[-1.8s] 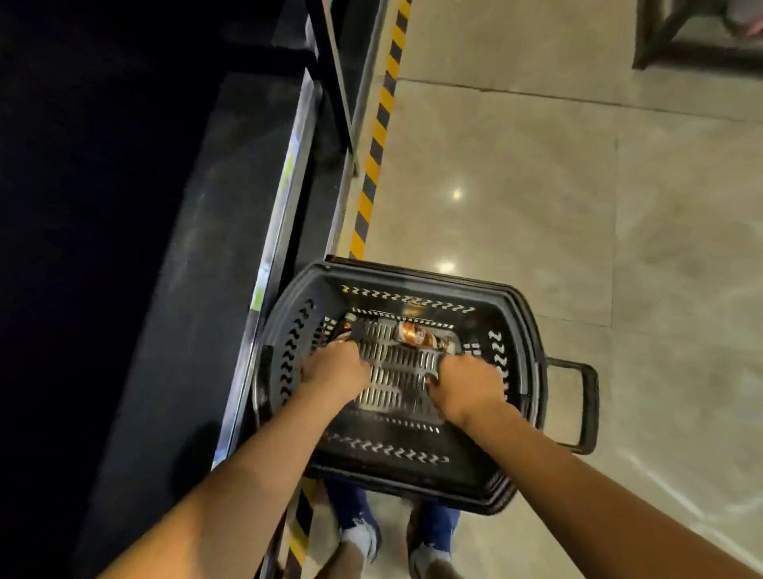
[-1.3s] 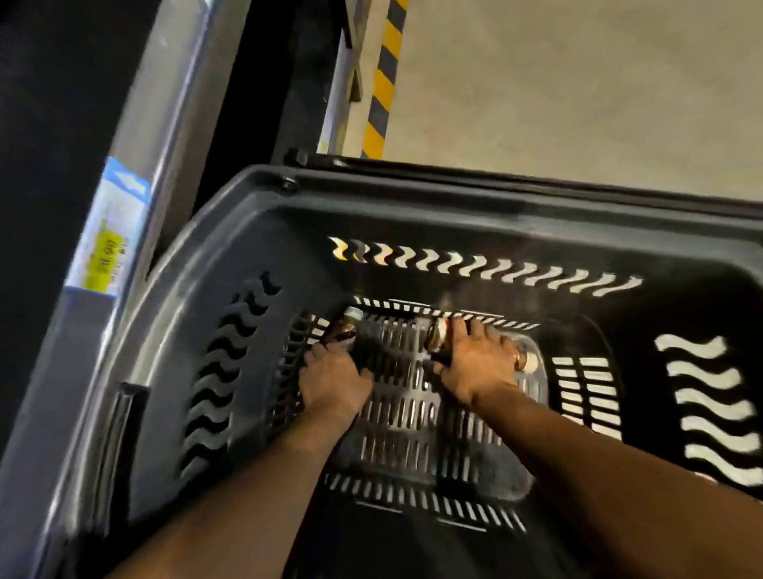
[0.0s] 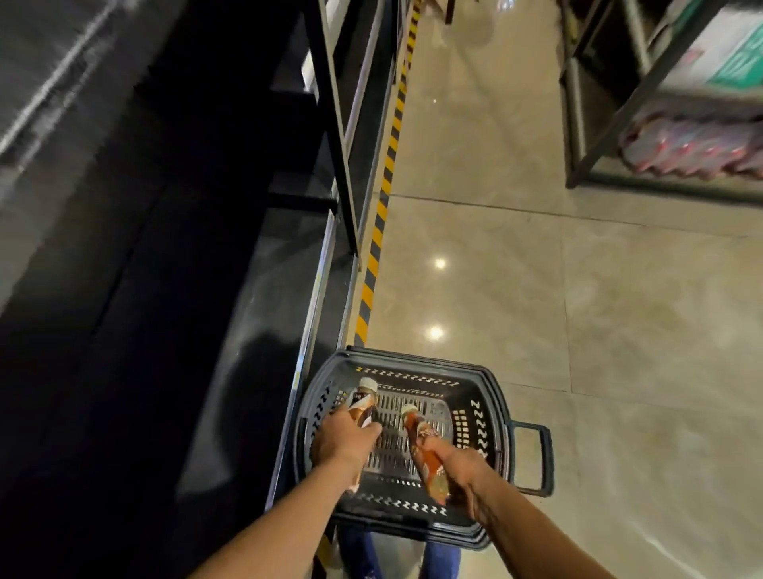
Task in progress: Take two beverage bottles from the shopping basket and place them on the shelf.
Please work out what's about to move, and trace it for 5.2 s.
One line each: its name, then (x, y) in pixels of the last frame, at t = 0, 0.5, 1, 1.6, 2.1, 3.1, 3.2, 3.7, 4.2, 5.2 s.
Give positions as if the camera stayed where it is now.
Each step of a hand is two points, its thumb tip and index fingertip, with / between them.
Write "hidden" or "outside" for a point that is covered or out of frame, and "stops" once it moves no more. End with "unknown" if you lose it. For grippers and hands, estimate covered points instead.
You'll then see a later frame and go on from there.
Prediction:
brown Nescafe coffee bottle: (358, 427) outside hidden hidden hidden hidden hidden hidden hidden hidden
brown Nescafe coffee bottle: (426, 455) (530, 540) hidden hidden hidden hidden hidden hidden hidden hidden
left hand: (378, 422)/(363, 422) (359, 538)/(329, 547) unknown
right hand: (416, 453)/(425, 469) outside/(532, 509) unknown

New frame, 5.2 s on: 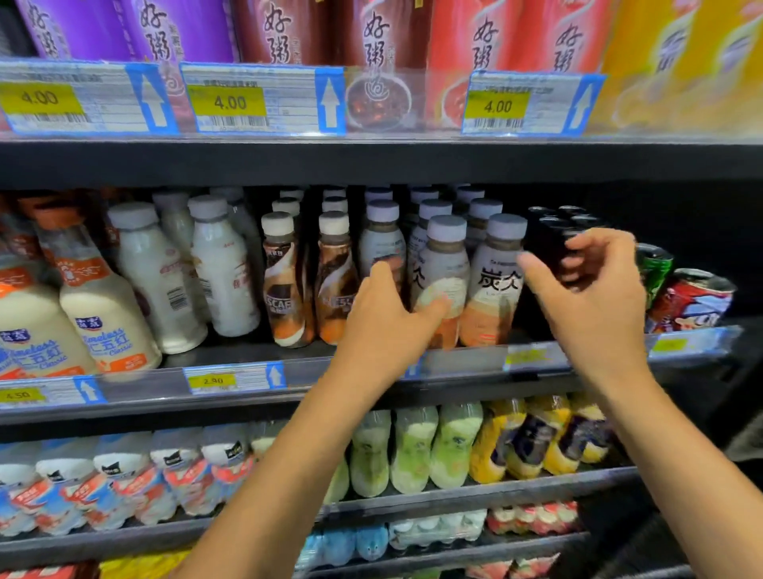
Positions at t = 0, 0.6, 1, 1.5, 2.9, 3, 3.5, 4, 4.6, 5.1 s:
left hand: (456, 297)/(410, 280) (454, 323)/(418, 306) (471, 314)/(413, 300) (470, 310)/(411, 301) (466, 316)/(423, 305) (462, 308)/(420, 295) (283, 317)/(244, 313) (301, 331)/(280, 310) (306, 330)/(278, 311) (307, 327)/(276, 316)
right hand: (524, 255)/(564, 246) (480, 306)/(513, 259) (487, 305)/(504, 256) (487, 307)/(504, 255) (485, 309)/(508, 249) (490, 287)/(528, 252) (340, 305)/(364, 289) (332, 310)/(363, 312) (326, 311)/(361, 308) (325, 310)/(359, 303)

